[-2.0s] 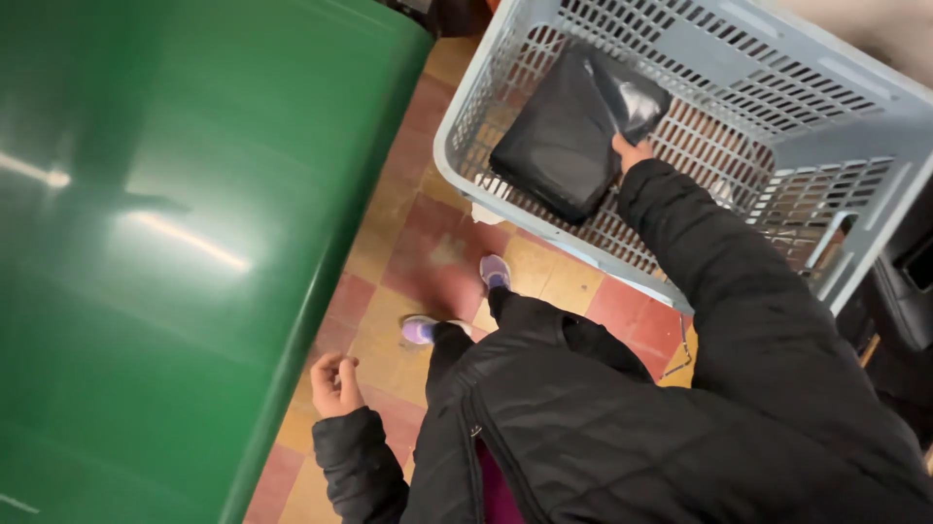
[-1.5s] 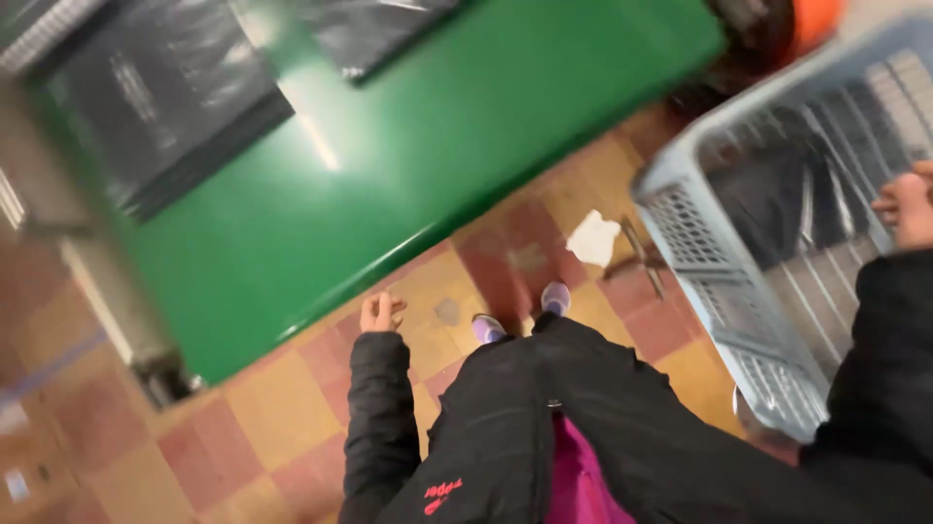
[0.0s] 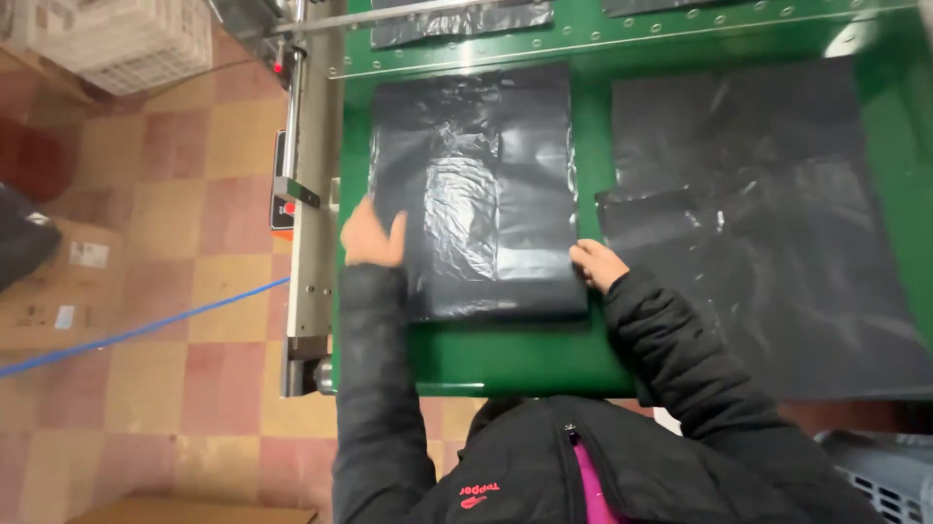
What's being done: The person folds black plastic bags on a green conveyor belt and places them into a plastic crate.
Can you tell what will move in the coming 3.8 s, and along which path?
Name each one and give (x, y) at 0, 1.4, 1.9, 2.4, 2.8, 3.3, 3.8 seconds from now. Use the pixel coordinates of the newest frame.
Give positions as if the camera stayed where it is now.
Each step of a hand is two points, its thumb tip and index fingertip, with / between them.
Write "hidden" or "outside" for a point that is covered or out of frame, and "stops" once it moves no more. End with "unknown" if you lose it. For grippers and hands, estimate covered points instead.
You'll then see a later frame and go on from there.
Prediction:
glossy black plastic bag stack: (474, 196) (520, 201) (520, 228) (514, 277) (507, 276) (535, 311) (468, 325)
left hand: (403, 215)/(369, 193) (423, 307)/(406, 316) (505, 205)/(505, 197) (365, 217)/(410, 217) (418, 364)/(416, 339) (472, 285)/(479, 300) (456, 270)/(440, 236)
right hand: (570, 250)/(568, 256) (585, 85)/(596, 38) (580, 127)/(590, 109) (588, 322)/(578, 313) (591, 348)/(578, 325) (528, 381)/(520, 365) (580, 365)/(562, 354)

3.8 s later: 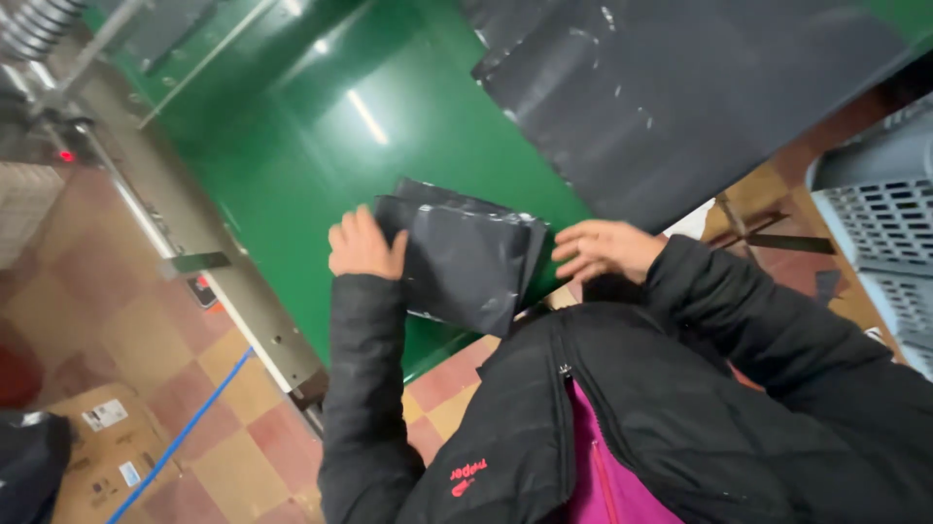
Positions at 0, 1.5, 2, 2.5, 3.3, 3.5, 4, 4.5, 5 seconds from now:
glossy black plastic bag stack: (464, 259) (362, 313) (362, 313) (362, 313) (362, 313) (362, 313) (362, 313) (466, 265) hidden
wide black plastic bag stack: (685, 95) (551, 12) (556, 52) (574, 79) (604, 78) (615, 81) (672, 158) (681, 210) (511, 225)
left hand: (412, 228)/(374, 206) (394, 12)/(380, 18) (412, 74)/(466, 64) (477, 155)/(451, 132) (494, 71)/(511, 99) (535, 88)/(506, 94) (565, 213)/(556, 188) (370, 297)/(362, 294) (406, 211)/(407, 206)

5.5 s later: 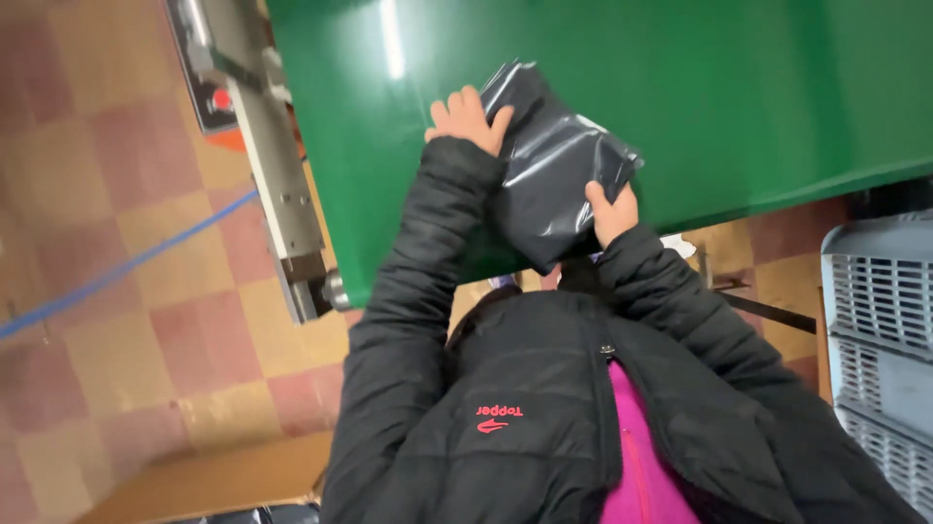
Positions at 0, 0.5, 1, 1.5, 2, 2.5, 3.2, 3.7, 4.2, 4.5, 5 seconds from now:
wide black plastic bag stack: (554, 167) (611, 209) outside (894, 251) outside outside hidden hidden hidden hidden hidden
glossy black plastic bag stack: hidden hidden hidden hidden outside outside (499, 130) (492, 31) (530, 31) (546, 1) (552, 37)
wide black plastic bag stack: hidden hidden hidden hidden hidden (832, 35) (813, 77) outside stops
left hand: (509, 112)/(471, 97) (561, 173)/(567, 150) (732, 245)/(765, 212) (635, 238)/(638, 216) (550, 231)/(547, 220) (479, 216)/(490, 209) (466, 153)/(478, 136) (418, 154)/(380, 150) (466, 149)/(446, 148) (567, 58)/(540, 16) (582, 4)/outside
right hand: (591, 184)/(603, 162) (605, 223)/(654, 157) outside (872, 285)/(884, 289) outside (789, 196)/(749, 187) outside (629, 137)/(635, 120) (667, 152)/(668, 129) (686, 42)/(688, 23) outside

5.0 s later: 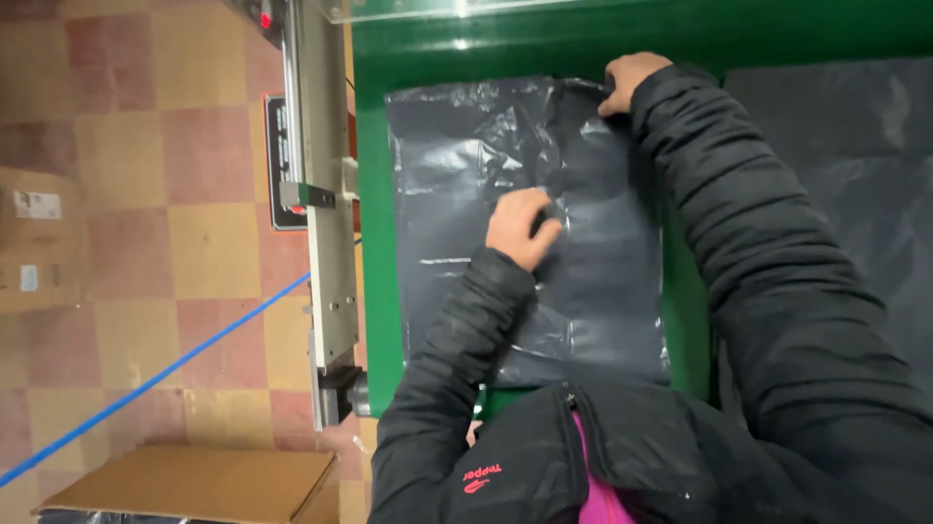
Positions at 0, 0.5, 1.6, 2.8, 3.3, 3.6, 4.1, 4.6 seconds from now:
glossy black plastic bag stack: (528, 233) (528, 284) (543, 276) (433, 270) stops
wide black plastic bag stack: (853, 189) (853, 189) (853, 189) (741, 167) (702, 153) (753, 142) (732, 216) (758, 236)
left hand: (553, 221)/(543, 196) (373, 232)/(413, 223) (479, 263)/(490, 264) (650, 117)/(663, 105) (579, 76)/(564, 70) (684, 105)/(664, 74) (562, 171)/(603, 166) (683, 332)/(691, 308)
right hand: (604, 107)/(612, 75) (622, 344)/(611, 338) (605, 333)/(584, 322) (786, 85)/(787, 48) unknown

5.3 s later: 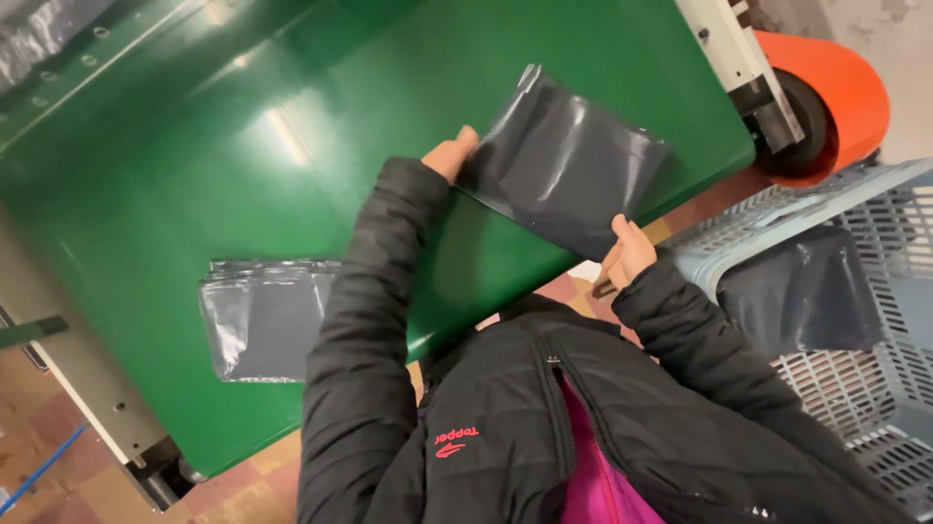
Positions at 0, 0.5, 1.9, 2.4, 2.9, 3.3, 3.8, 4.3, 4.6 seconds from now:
wide black plastic bag stack: (566, 163) (574, 174) (364, 332) (716, 399) (785, 389) (776, 387) (796, 414) (777, 404) (884, 444)
left hand: (479, 128)/(491, 165) (503, 191)/(492, 185) (306, 372)/(304, 352) (578, 410)/(575, 376) (559, 383)/(557, 351) (556, 372)/(554, 344) (551, 370)/(551, 344) (513, 374)/(509, 351) (428, 359)/(424, 349)
right hand: (620, 219)/(600, 219) (616, 217)/(614, 212) (399, 343)/(398, 259) (773, 446)/(803, 433) (832, 412)/(837, 413) (817, 406)/(836, 416) (840, 423)/(912, 427) (859, 416)/(879, 411) outside

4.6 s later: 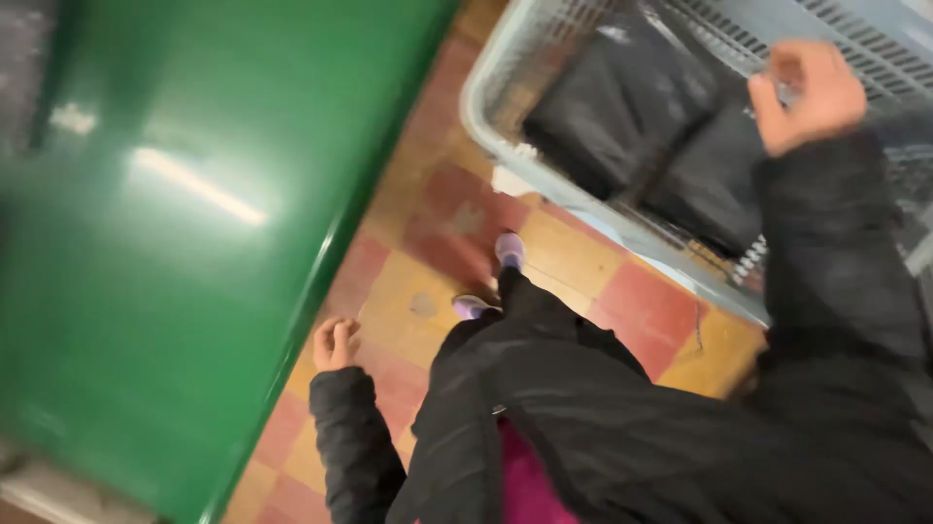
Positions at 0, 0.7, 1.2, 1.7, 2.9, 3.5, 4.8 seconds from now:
glossy black plastic bag stack: (20, 73) (82, 305) (21, 339) (8, 250) (48, 203) (101, 230) (138, 252)
wide black plastic bag stack: hidden (341, 25) (297, 19) outside stops
left hand: (344, 323)/(341, 318) (207, 420)/(233, 390) (25, 481)/(26, 452) outside outside outside (20, 292)/(75, 299)
right hand: (759, 101)/(772, 83) (402, 179)/(392, 180) outside (152, 212)/(167, 209) outside outside (214, 286)/(215, 284)

